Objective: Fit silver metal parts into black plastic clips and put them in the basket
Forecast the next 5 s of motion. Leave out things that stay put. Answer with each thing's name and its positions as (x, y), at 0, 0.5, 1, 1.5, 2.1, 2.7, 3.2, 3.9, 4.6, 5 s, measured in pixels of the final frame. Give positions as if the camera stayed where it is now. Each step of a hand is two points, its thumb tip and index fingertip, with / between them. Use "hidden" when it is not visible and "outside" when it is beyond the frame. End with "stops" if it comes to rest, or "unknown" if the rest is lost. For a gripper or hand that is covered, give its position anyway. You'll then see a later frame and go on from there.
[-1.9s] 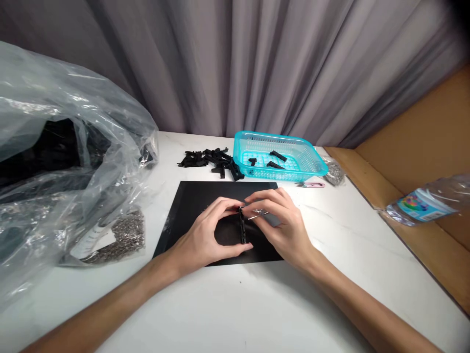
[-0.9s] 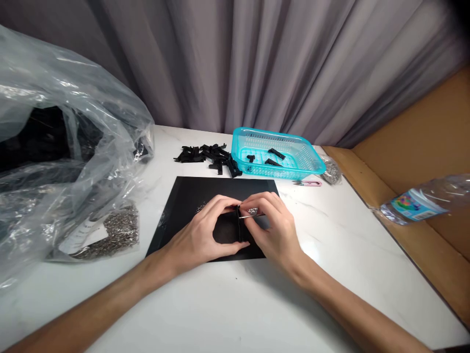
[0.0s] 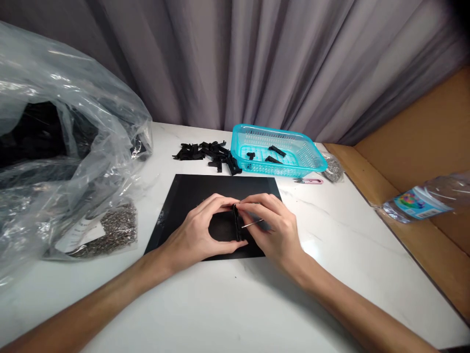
thin metal pick tool: (251, 224) (278, 206) (282, 194) (272, 199) (266, 202) (261, 206) hidden hidden hidden hidden
left hand: (243, 240)/(241, 207) (245, 242)/(242, 205) (242, 242)/(246, 203) (244, 243)/(245, 204) (245, 246)/(244, 210) (243, 225)/(244, 220) (238, 218)/(238, 224) (248, 238)/(247, 211) (250, 247)/(240, 211) (251, 248)/(241, 212)
right hand: (247, 209)/(236, 210) (261, 192)/(253, 197) (276, 179)/(253, 195) (259, 197)/(258, 204) (254, 201)/(254, 208) (249, 208)/(248, 214) (254, 196)/(247, 208) (252, 204)/(250, 207) (244, 208)/(242, 209) (244, 208)/(242, 208)

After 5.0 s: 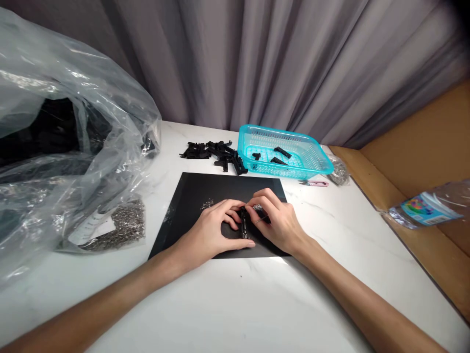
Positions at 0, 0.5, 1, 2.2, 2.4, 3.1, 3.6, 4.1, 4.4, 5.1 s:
thin metal pick tool: hidden hidden (255, 223) hidden hidden hidden hidden (286, 202) (282, 195) (269, 201)
right hand: (250, 207)/(248, 207) (249, 207)/(248, 208) (250, 208)/(248, 212) (273, 188)/(259, 195) (274, 189)/(262, 203) (243, 208)/(252, 211) (240, 206)/(253, 210) (291, 174)/(271, 200) (273, 183)/(263, 204) (256, 197)/(253, 209)

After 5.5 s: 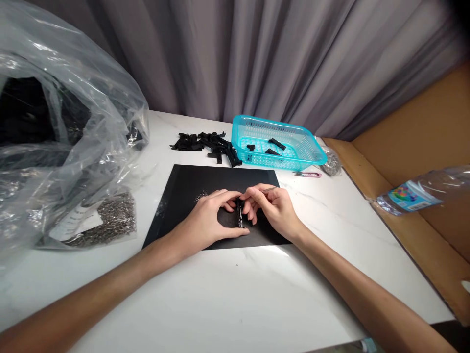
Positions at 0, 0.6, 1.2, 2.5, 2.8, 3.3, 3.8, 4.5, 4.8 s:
black plastic clip: (240, 213) (239, 212) (197, 163) (218, 185) (224, 196) (226, 198) (225, 196) (227, 200) (228, 201)
thin metal pick tool: (261, 193) (274, 186) hidden hidden hidden hidden hidden hidden hidden
left hand: (247, 232)/(246, 199) (249, 230)/(245, 198) (212, 169)/(196, 151) (228, 198)/(220, 172) (232, 207)/(229, 180) (228, 209)/(231, 178) (225, 206)/(230, 178) (226, 208)/(233, 182) (227, 209)/(235, 185)
right hand: (248, 188)/(243, 202) (265, 177)/(252, 193) (210, 219)/(204, 201) (242, 200)/(234, 202) (241, 201)/(239, 203) (234, 210)/(233, 211) (232, 211)/(229, 213) (233, 219)/(230, 222) (231, 218)/(234, 217)

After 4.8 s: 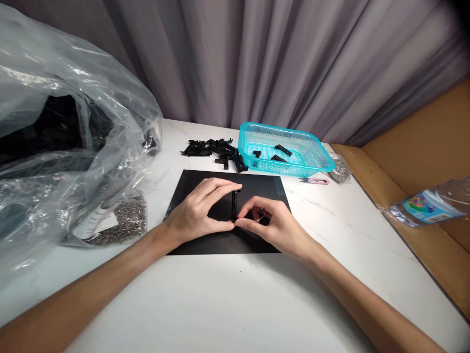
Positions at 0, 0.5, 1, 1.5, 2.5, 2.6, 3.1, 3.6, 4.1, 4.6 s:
black plastic clip: (234, 206) (235, 212) (229, 195) (228, 194) (229, 204) (229, 203) (229, 201) (231, 204) (230, 204) (285, 144)
thin metal pick tool: hidden hidden (269, 203) (263, 200) (250, 209) (250, 208) (278, 187) (242, 207) hidden hidden
left hand: (233, 214)/(241, 190) (237, 220)/(246, 196) (238, 212)/(235, 181) (238, 210)/(236, 182) (232, 217)/(236, 192) (231, 217)/(235, 191) (236, 216)/(236, 189) (238, 223)/(238, 185) (235, 221)/(230, 195) (218, 191)/(217, 183)
right hand: (237, 223)/(240, 222) (235, 226)/(240, 229) (269, 192)/(250, 202) (261, 193)/(256, 203) (245, 213)/(238, 218) (244, 213)/(236, 218) (276, 186)/(266, 207) (233, 209)/(242, 230) (227, 204)/(237, 226) (286, 142)/(288, 152)

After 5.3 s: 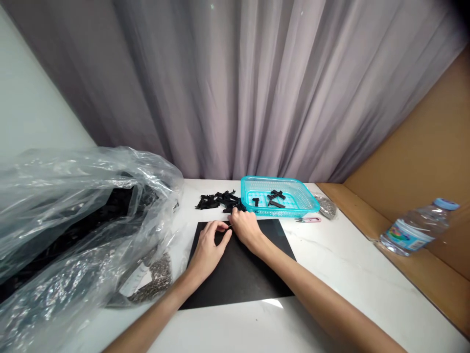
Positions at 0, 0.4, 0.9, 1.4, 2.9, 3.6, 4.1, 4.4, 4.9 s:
black plastic clip: (235, 210) (237, 219) (245, 240) (245, 248) (254, 261) (259, 250) (260, 258) (260, 259) (262, 262)
thin metal pick tool: hidden hidden hidden (287, 259) (287, 276) (288, 256) (279, 252) (279, 254) (279, 249)
left hand: (228, 230)/(227, 230) (238, 235)/(233, 217) (248, 245)/(249, 243) (252, 250)/(249, 244) (271, 283)/(249, 260) (257, 253)/(264, 242) (269, 279)/(261, 242) (269, 279)/(261, 242) (272, 282)/(263, 245)
right hand: (226, 221)/(230, 212) (243, 215)/(250, 222) (275, 240)/(267, 240) (275, 247)/(268, 243) (269, 264)/(272, 271) (274, 246)/(272, 252) (271, 255)/(267, 257) (272, 257)/(269, 261) (273, 254)/(272, 255)

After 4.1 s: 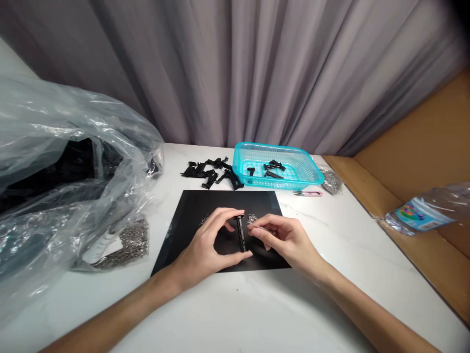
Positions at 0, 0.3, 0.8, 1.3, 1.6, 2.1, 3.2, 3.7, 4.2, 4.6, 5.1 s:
black plastic clip: (241, 233) (241, 235) (243, 238) (243, 240) (244, 241) (244, 240) (245, 240) (246, 244) (246, 247) stops
thin metal pick tool: (264, 228) (263, 230) (263, 225) (261, 232) (261, 228) (259, 229) (259, 231) (267, 218) (266, 232) (258, 235) (255, 238)
left hand: (249, 255)/(243, 216) (249, 255)/(243, 216) (252, 258)/(245, 219) (252, 259)/(246, 221) (251, 259)/(247, 221) (251, 259)/(247, 220) (251, 257)/(248, 221) (252, 265)/(250, 223) (251, 265)/(249, 226) stops
right hand: (253, 232)/(250, 233) (253, 234)/(251, 237) (255, 230)/(255, 231) (252, 234)/(254, 235) (254, 235)/(255, 235) (253, 234)/(249, 231) (253, 236)/(249, 232) (265, 222)/(261, 222) (263, 231)/(255, 232) (260, 233)/(251, 233) (256, 234)/(248, 233)

